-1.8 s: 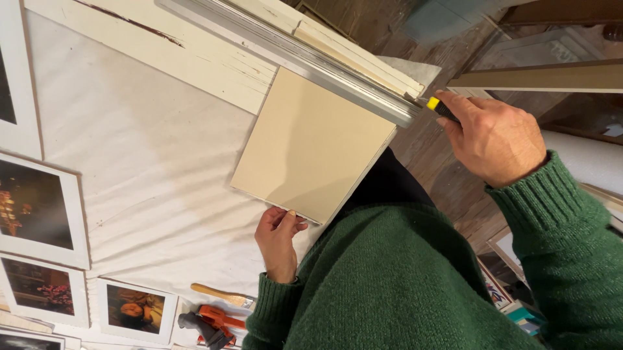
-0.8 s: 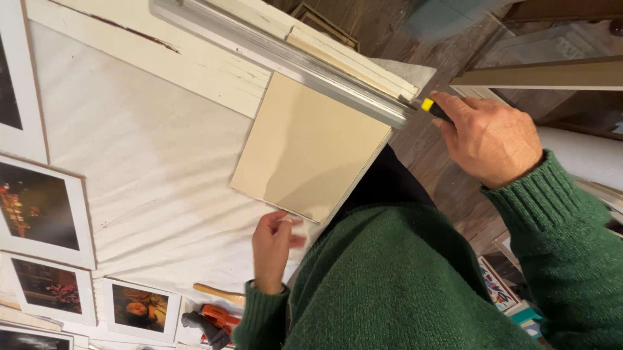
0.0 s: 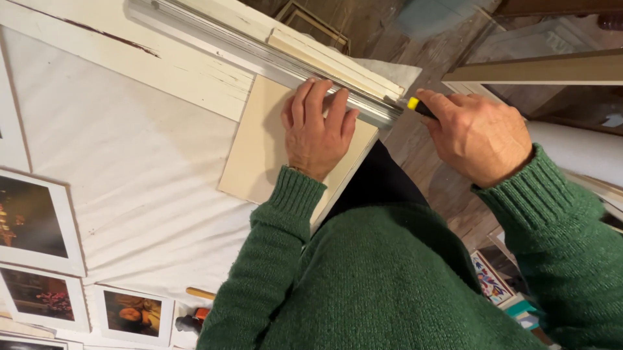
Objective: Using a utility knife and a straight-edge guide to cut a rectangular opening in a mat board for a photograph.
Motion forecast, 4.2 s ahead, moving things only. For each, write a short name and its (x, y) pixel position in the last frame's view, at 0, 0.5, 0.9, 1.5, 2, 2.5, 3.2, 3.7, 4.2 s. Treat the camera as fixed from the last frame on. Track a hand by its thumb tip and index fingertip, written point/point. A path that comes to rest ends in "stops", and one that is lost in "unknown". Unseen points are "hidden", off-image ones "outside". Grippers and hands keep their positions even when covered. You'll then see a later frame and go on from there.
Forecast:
yellow and black utility knife: (424, 110) (421, 110) (419, 108) (319, 54) (318, 57) (317, 55) (317, 52) (314, 50) (309, 51)
long metal straight-edge: (263, 60) (261, 60) (259, 59) (243, 49) (244, 53) (241, 52) (254, 50) stops
right hand: (424, 123)/(425, 95) (421, 124)/(421, 93) (419, 120)/(417, 88) (323, 74)/(322, 36) (325, 74)/(319, 39) (325, 74)/(317, 40) (323, 68)/(318, 36) (324, 68)/(318, 36) (315, 67)/(311, 34)

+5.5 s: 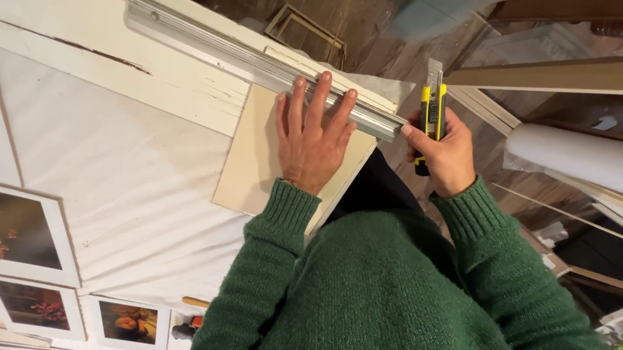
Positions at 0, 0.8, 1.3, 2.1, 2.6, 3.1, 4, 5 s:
yellow and black utility knife: (432, 117) (428, 123) (430, 130) (423, 132) (421, 128) (331, 78) (318, 75) (423, 131)
left hand: (353, 122)/(353, 91) (355, 124)/(350, 95) (356, 122)/(331, 97) (345, 126)/(332, 97) (345, 125)/(330, 97) (340, 124)/(332, 97) (337, 125)/(327, 97) (348, 114)/(322, 98)
right hand: (406, 130)/(413, 122) (402, 138)/(411, 128) (422, 136)/(430, 120) (422, 146)/(422, 116) (421, 142)/(419, 113) (335, 93)/(337, 60) (321, 89)/(320, 60) (422, 143)/(423, 115)

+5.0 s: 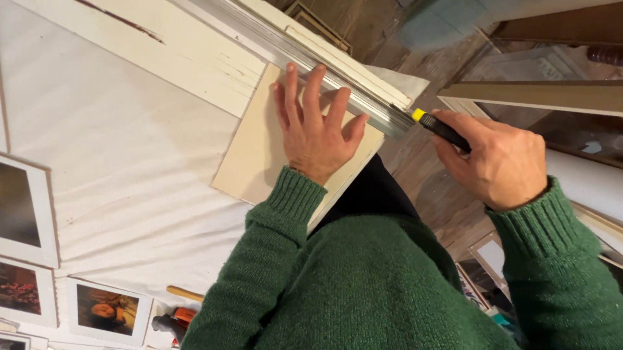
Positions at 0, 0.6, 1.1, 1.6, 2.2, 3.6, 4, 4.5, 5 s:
yellow and black utility knife: (439, 128) (440, 124) (437, 124) (451, 150) (380, 90) (428, 109) (337, 55) (331, 55) (427, 130)
long metal straight-edge: (284, 51) (283, 50) (283, 48) (285, 57) (284, 52) (297, 48) (291, 46) stops
left hand: (363, 110)/(340, 91) (362, 110)/(340, 88) (363, 108)/(340, 87) (373, 116)/(332, 90) (350, 105)/(293, 65) (394, 115)/(306, 59) stops
right hand: (437, 140)/(439, 112) (438, 138)/(438, 113) (437, 136)/(438, 109) (453, 161)/(461, 144) (387, 103)/(369, 73) (433, 120)/(418, 93) (346, 69)/(324, 39) (339, 66)/(317, 40) (432, 136)/(413, 115)

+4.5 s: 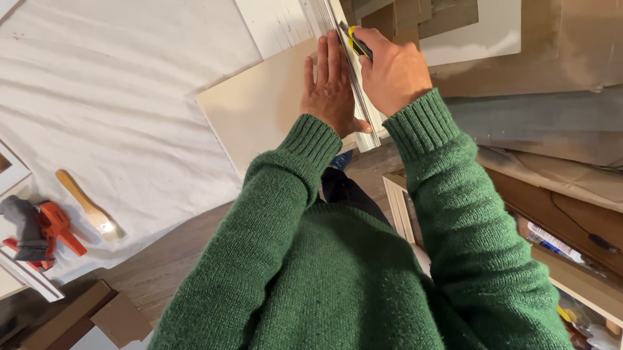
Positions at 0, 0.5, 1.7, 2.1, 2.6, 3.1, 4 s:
yellow and black utility knife: (361, 47) (396, 144) (364, 75) (414, 164) (363, 46) (355, 43) (380, 90)
right hand: (362, 59)/(358, 30) (397, 150)/(391, 128) (370, 87)/(362, 61) (415, 171)/(407, 147) (365, 61)/(362, 32) (356, 56)/(351, 30) (384, 103)/(382, 73)

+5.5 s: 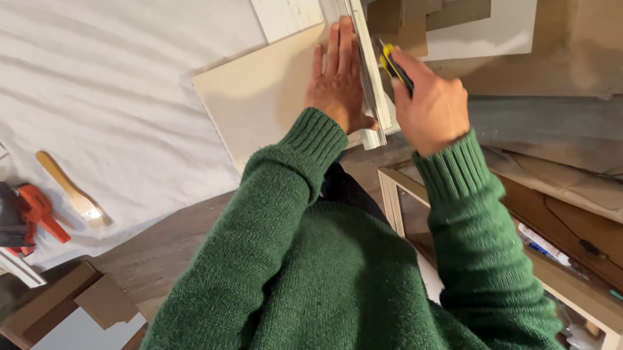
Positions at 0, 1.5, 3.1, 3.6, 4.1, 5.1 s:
yellow and black utility knife: (395, 68) (391, 60) (453, 148) (462, 123) (424, 112) (434, 71)
long metal straight-edge: (342, 19) (347, 20) outside outside (70, 72) (70, 72)
cream mat board: (287, 98) (287, 98) (287, 98) (319, 106) (315, 123) (323, 102)
right hand: (397, 83)/(397, 51) (392, 76)/(392, 44) (424, 153)/(434, 148) (426, 124)/(438, 125) (399, 115)/(408, 108) (408, 84)/(417, 78)

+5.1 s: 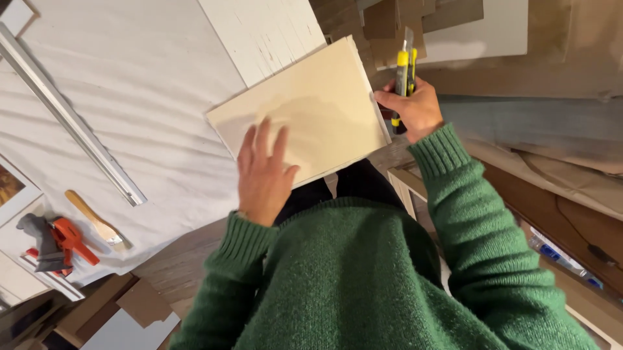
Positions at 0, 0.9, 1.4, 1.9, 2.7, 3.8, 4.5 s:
yellow and black utility knife: (404, 82) (397, 61) (376, 22) (408, 100) (437, 96) (375, 47) (391, 89)
cream mat board: (304, 115) (302, 111) (305, 109) (304, 106) (308, 105) (306, 102) (304, 103)
left hand: (295, 163)/(276, 128) (311, 171)/(305, 114) (312, 171)/(306, 113) (313, 169)/(307, 113) (322, 161)/(308, 113) (366, 106)/(345, 53) (365, 107)/(343, 56)
right hand: (379, 96)/(389, 89) (374, 73)/(384, 71) (351, 41)/(363, 35) (384, 120)/(396, 115) (432, 98)/(431, 103) (381, 61)/(375, 33) (395, 97)/(389, 76)

